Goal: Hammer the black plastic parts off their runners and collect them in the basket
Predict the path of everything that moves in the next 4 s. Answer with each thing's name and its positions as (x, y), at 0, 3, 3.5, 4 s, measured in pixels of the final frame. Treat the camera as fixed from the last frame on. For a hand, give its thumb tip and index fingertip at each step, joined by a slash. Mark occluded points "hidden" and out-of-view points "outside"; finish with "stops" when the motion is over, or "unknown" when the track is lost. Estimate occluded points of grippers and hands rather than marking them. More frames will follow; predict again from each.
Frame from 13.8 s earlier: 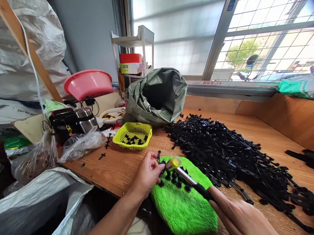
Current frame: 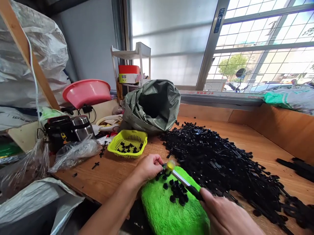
yellow-faced mallet with black grip: (186, 185) (195, 195) (200, 192) (206, 189)
black plastic runner with round parts: (162, 172) (159, 176) (162, 184) (164, 184)
left hand: (162, 171)/(163, 169) (164, 175)/(158, 167) (167, 180)/(170, 179) (168, 181)/(169, 180)
right hand: (211, 201)/(203, 203) (221, 220)/(209, 216) unknown

